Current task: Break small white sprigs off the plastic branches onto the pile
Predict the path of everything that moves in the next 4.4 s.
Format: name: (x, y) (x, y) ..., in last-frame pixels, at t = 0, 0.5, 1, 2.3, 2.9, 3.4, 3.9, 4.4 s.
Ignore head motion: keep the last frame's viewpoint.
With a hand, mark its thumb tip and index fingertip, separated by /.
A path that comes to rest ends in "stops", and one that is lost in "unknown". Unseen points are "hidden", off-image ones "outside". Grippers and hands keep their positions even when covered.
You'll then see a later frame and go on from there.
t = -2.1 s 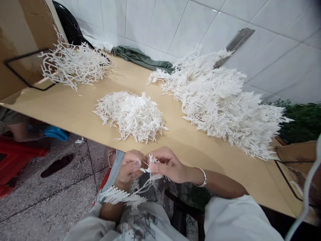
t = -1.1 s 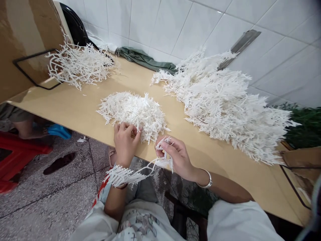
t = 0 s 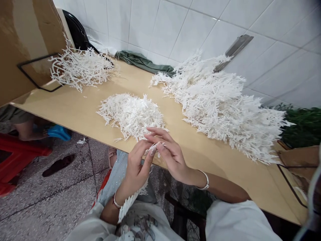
white plastic branch: (141, 175) (144, 181) (132, 188) (126, 183) (117, 197) (118, 202) (130, 193) (140, 196)
left hand: (154, 151)/(159, 147) (163, 172)/(158, 174) (136, 168)/(133, 176) (140, 167)/(136, 177) (142, 224)/(138, 221) (149, 238)/(142, 222) (155, 199)/(151, 198) (166, 200)/(161, 200)
right hand: (158, 144)/(145, 137) (159, 169)/(173, 172) (171, 155)/(186, 167) (156, 167)/(175, 182) (135, 105)/(144, 107) (126, 129)/(127, 131) (168, 112)/(169, 113) (158, 132)/(159, 130)

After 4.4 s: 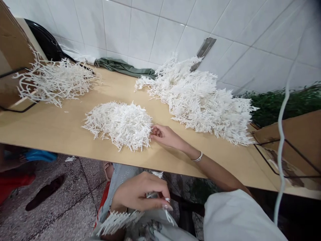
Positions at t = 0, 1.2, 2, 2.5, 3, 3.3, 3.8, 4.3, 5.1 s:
white plastic branch: (143, 211) (148, 202) (149, 169) (151, 173) (166, 181) (162, 170) (156, 173) stops
left hand: (170, 208)/(165, 209) (125, 215)/(153, 160) (143, 155)/(143, 163) (147, 161)/(146, 170) (141, 160)/(138, 174) (140, 147)/(138, 162) (143, 130)/(135, 132) (146, 137)/(140, 135) (154, 158)/(152, 167)
right hand: (151, 136)/(152, 134) (167, 172)/(165, 181) (148, 157)/(145, 156) (151, 159)/(154, 167) (159, 160)/(160, 170) (158, 151)/(160, 159) (156, 141)/(158, 148) (148, 149)/(147, 156) (153, 157)/(155, 163)

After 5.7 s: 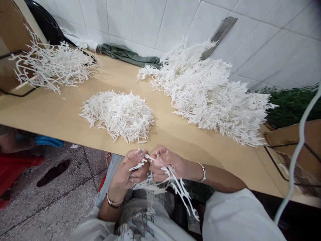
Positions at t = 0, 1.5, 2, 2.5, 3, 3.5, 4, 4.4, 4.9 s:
white plastic branch: (166, 179) (154, 165) (158, 165) (146, 168) (143, 161) (139, 164) (142, 162) stops
left hand: (143, 151)/(142, 165) (150, 108)/(146, 93) (147, 109)/(145, 97) (153, 156)/(145, 158) (136, 140)/(140, 141) (131, 139)/(133, 147) (136, 143)/(135, 145) (139, 146)/(138, 154) (139, 143)/(139, 151)
right hand: (155, 164)/(164, 167) (153, 130)/(161, 135) (155, 132)/(162, 140) (151, 148)/(151, 138) (152, 138)/(146, 136) (143, 141)/(142, 140) (147, 140)/(147, 147) (147, 138)/(147, 147) (139, 148)/(145, 147)

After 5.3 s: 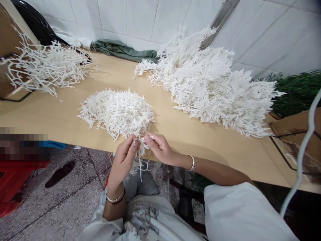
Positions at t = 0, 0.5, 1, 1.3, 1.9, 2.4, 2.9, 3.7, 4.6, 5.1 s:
white plastic branch: (140, 159) (139, 167) (131, 186) (140, 165) (133, 161) (137, 165) (138, 163) (137, 162) (149, 189) (141, 199)
left hand: (138, 141)/(137, 151) (143, 151)/(138, 163) (131, 158)/(125, 168) (138, 143)/(136, 156) (129, 137)/(128, 151) (131, 137)/(130, 151) (133, 137)/(132, 149) (137, 137)/(135, 145) (138, 149)/(134, 161) (124, 162)/(130, 171)
right hand: (145, 138)/(151, 148) (142, 144)/(156, 151) (152, 128)/(165, 142) (142, 91)/(141, 98) (130, 131)/(134, 127) (130, 159)/(140, 145) (139, 140)/(147, 145) (137, 141)/(147, 144) (144, 142)/(158, 154) (148, 149)/(164, 160)

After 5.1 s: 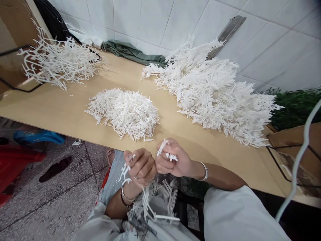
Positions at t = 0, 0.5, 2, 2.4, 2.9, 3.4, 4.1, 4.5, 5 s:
white plastic branch: (148, 194) (144, 176) (141, 215) (150, 201) (144, 182) (150, 171) (149, 162) (147, 165) (147, 161)
left hand: (134, 158)/(136, 168) (141, 136)/(138, 150) (88, 186)/(118, 180) (119, 195)/(128, 177) (138, 173)/(136, 175) (156, 161)/(150, 172) (152, 150)/(146, 160) (150, 148)/(145, 159) (153, 146)/(147, 156)
right hand: (160, 146)/(172, 158) (142, 104)/(154, 113) (142, 200)/(136, 203) (146, 201)/(137, 199) (213, 195)/(195, 176) (153, 177)/(157, 167) (153, 156)/(160, 164) (148, 158)/(160, 159) (151, 147)/(161, 154)

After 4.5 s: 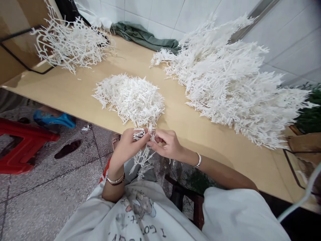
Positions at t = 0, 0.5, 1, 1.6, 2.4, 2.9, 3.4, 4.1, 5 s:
white plastic branch: (146, 150) (147, 147) (148, 149) (144, 153) (146, 158) (140, 163) (150, 149) (146, 151) (151, 151)
left hand: (150, 134)/(145, 144) (153, 132)/(147, 142) (159, 138)/(149, 148) (154, 136)/(147, 150) (158, 133)/(144, 152) (144, 135)/(138, 158) (158, 130)/(155, 150) (159, 142)/(150, 158) (161, 140)/(154, 154)
right hand: (148, 143)/(159, 146) (152, 134)/(161, 142) (153, 137)/(162, 147) (149, 142)/(149, 153) (161, 135)/(174, 152) (168, 138)/(177, 154) (152, 95)/(164, 102) (130, 106)/(128, 86) (149, 109)/(149, 109)

